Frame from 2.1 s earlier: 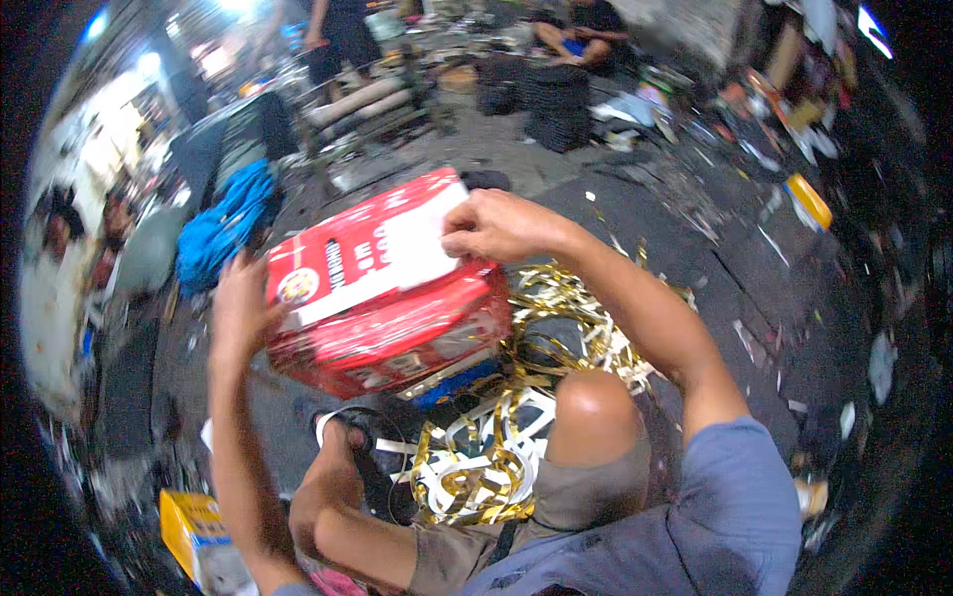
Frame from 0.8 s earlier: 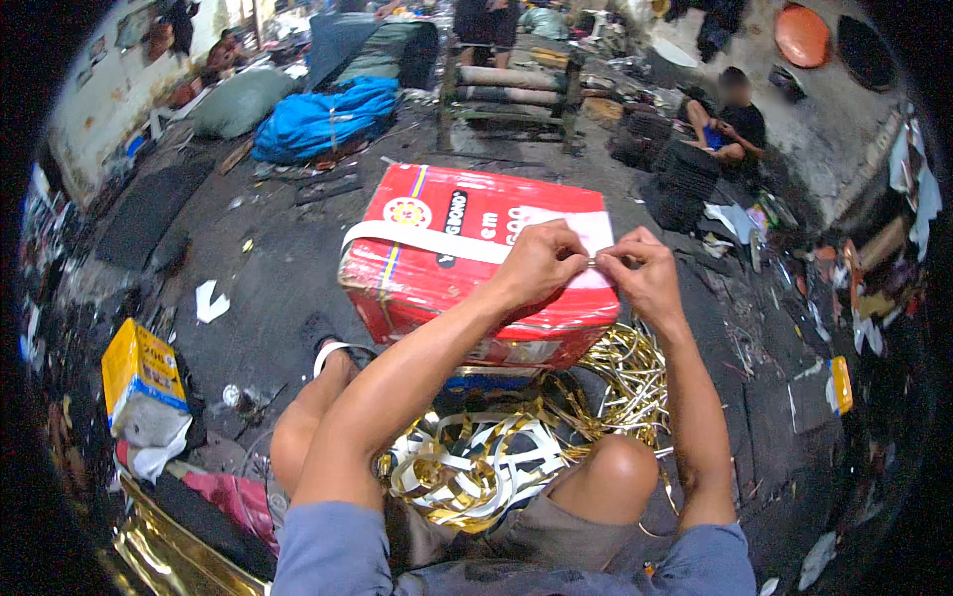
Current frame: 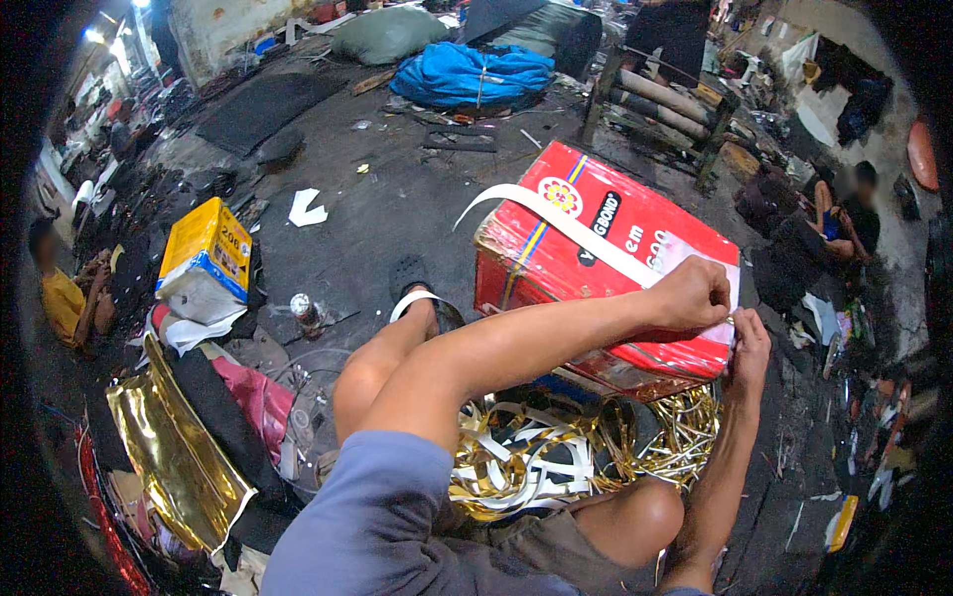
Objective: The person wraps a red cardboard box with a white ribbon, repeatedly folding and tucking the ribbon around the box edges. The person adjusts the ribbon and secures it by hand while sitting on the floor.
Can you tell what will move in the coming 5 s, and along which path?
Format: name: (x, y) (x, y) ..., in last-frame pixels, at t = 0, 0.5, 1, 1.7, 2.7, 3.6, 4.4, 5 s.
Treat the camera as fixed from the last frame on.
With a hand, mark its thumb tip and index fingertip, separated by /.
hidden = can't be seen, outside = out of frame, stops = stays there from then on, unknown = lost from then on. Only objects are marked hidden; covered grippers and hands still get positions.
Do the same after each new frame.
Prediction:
white and gold ribbon strip: (593, 243) (603, 241) (595, 250) (653, 358) (703, 379) (695, 393) (697, 408) (671, 423)
left hand: (724, 311)/(722, 307) (735, 311)/(727, 309) (730, 310)/(724, 308) (711, 307)/(708, 306) (712, 314)/(708, 307) (704, 327)/(707, 318) (704, 336)/(729, 322) (722, 340)/(738, 309)
right hand: (740, 310)/(734, 320) (752, 282)/(743, 296) (717, 312)/(706, 311) (612, 394)/(611, 395) (719, 307)/(708, 324) (710, 309)/(706, 333) (730, 320)/(714, 318) (699, 394)/(715, 388)

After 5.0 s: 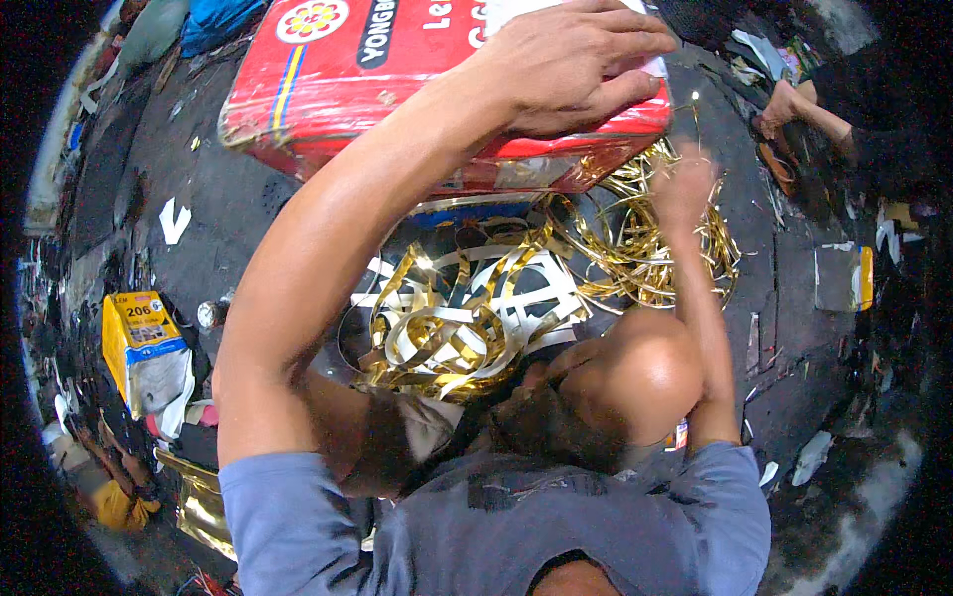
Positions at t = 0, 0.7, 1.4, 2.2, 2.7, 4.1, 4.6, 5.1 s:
white and gold ribbon strip: hidden hidden hidden (408, 21) (398, 48) (399, 46) (412, 44) (420, 45)
left hand: (656, 80)/(664, 35) (662, 283)/(725, 172) (466, 383)/(495, 309) (211, 97)/(213, 96) (610, 47)/(607, 28) (609, 42)/(600, 39) (626, 41)/(621, 42) (637, 37)/(630, 41)
right hand: (659, 159)/(676, 148) (605, 290)/(612, 258) (910, 247)/(902, 195) (615, 24)/(611, 25) (635, 44)/(640, 28) (629, 36)/(647, 34) (649, 45)/(649, 66) outside/(643, 27)

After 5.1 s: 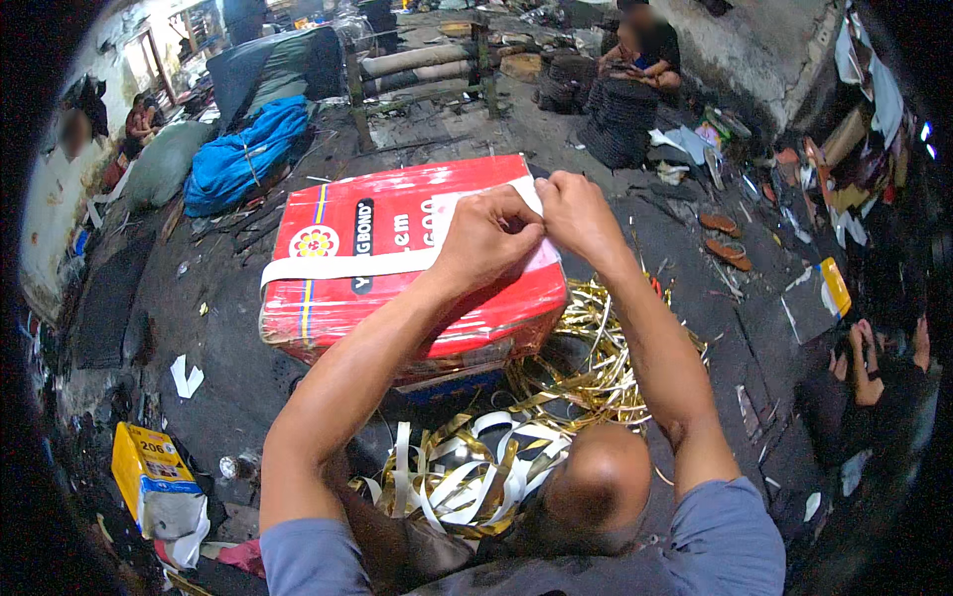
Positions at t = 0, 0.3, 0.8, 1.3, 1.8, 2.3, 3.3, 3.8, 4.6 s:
white and gold ribbon strip: (387, 264) (393, 263) (523, 235) (529, 309) (551, 366) (619, 381) hidden hidden hidden
white and gold ribbon strip: hidden hidden hidden hidden hidden hidden (384, 276) (364, 271) (366, 268)
left hand: (536, 224)/(533, 228) (533, 226)/(530, 230) (527, 231)/(525, 230) (534, 233)/(536, 231) (546, 245)/(553, 225) (525, 417)/(533, 388) (241, 291)/(236, 292) (513, 243)/(508, 225) (521, 250)/(515, 242)
right hand: (537, 176)/(548, 199) (538, 219)/(533, 232) (519, 293)/(516, 297) (530, 356)/(537, 361) (568, 353)/(573, 356) (675, 336)/(667, 337) (532, 256)/(533, 258) (528, 239)/(532, 216) (538, 254)/(536, 241)

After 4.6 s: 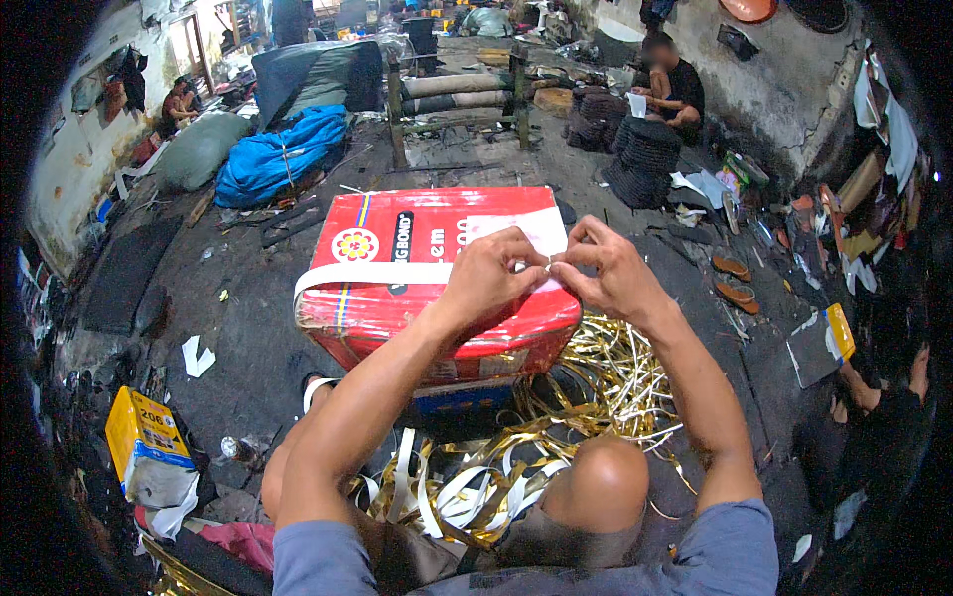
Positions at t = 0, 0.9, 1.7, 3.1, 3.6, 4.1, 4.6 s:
white and gold ribbon strip: (402, 273) (407, 279) (419, 281) (542, 322) (558, 359) (556, 402) (644, 427)
left hand: (544, 273)/(539, 265) (542, 258)/(537, 257) (561, 254)/(555, 257) (550, 262)/(559, 255) (561, 261)/(557, 254) (587, 291)/(577, 262) (519, 457)/(516, 455)
right hand: (559, 277)/(557, 266) (565, 246)/(569, 259) (580, 206)/(575, 239) (549, 375)/(551, 378) (573, 379)/(578, 384) (592, 382)/(599, 383) (703, 382)/(703, 384)

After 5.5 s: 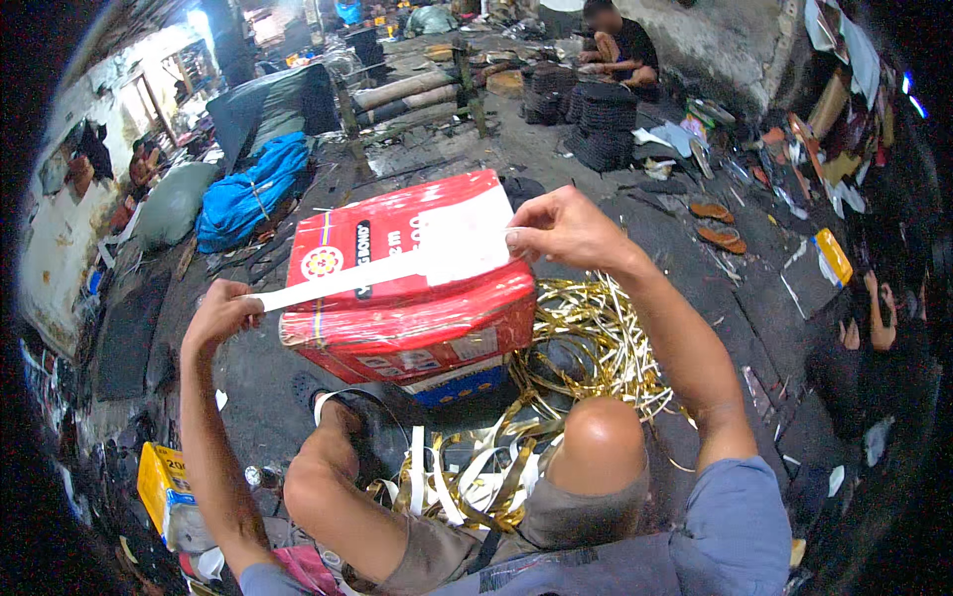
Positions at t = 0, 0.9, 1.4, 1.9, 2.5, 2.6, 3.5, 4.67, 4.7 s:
white and gold ribbon strip: (381, 271) (374, 275) (370, 273) (372, 272) (384, 269) (380, 274) (386, 274) (520, 340) (535, 340)
left hand: (259, 308)/(254, 310) (489, 257)/(484, 248) (488, 260)/(483, 251) (484, 255)/(478, 251) (513, 235)/(508, 237) (505, 239)/(501, 242) (507, 236)/(507, 236) (495, 244)/(506, 234) (495, 246)/(508, 233)
right hand: (511, 240)/(507, 239) (507, 249)/(508, 239) (504, 260)/(507, 241) (501, 245)/(506, 240) (520, 217)/(530, 234) (522, 223)/(532, 239) (518, 224)/(522, 246) (550, 362)/(554, 359) (557, 361)/(560, 360)

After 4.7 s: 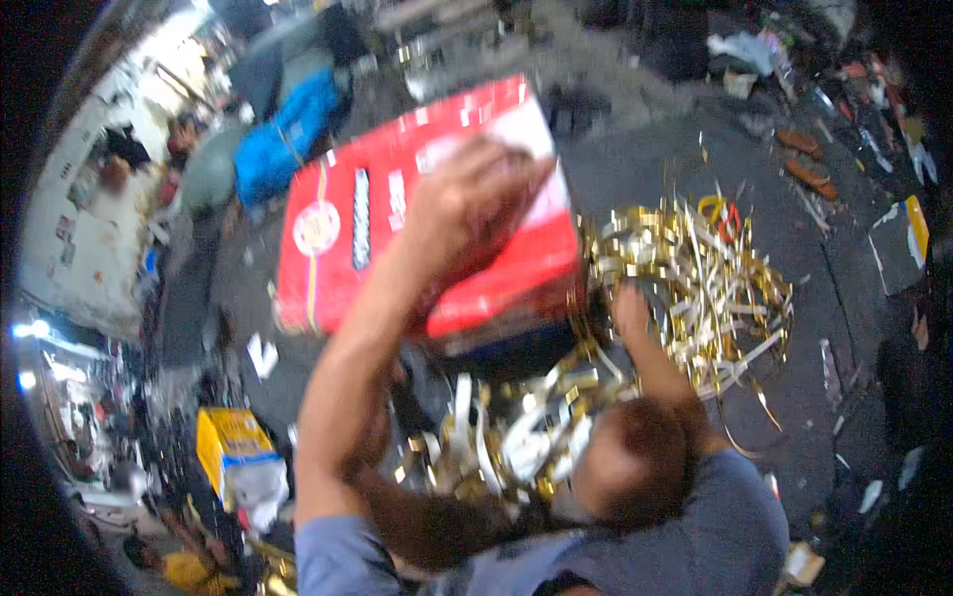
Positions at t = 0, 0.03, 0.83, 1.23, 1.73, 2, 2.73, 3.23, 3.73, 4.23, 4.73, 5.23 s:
white and gold ribbon strip: (591, 268) (607, 269) (685, 341) hidden hidden hidden hidden hidden hidden hidden hidden hidden
white and gold ribbon strip: hidden hidden (554, 376) (610, 392) (395, 246) (413, 214) (388, 222) (391, 214) (395, 215) (400, 210) (410, 208) (412, 217)
left hand: (543, 173)/(559, 158) (544, 176)/(562, 157) (560, 401)/(559, 401) (625, 359)/(639, 357) (272, 290)/(280, 306) (313, 210)/(294, 181) (543, 183)/(537, 172) (544, 177)/(542, 169) (542, 169)/(537, 165) (558, 162)/(557, 161) (572, 150)/(568, 156) (558, 159)/(559, 161)
right hand: (622, 297)/(627, 293) (630, 297)/(634, 295) (759, 310)/(757, 313) (644, 381)/(621, 338) (581, 204)/(581, 196) (546, 172)/(548, 155) (566, 184)/(569, 167) (570, 164)/(569, 150) (568, 157)/(572, 147) (580, 136)/(595, 168) (613, 94)/(601, 143) (584, 158)/(582, 166)

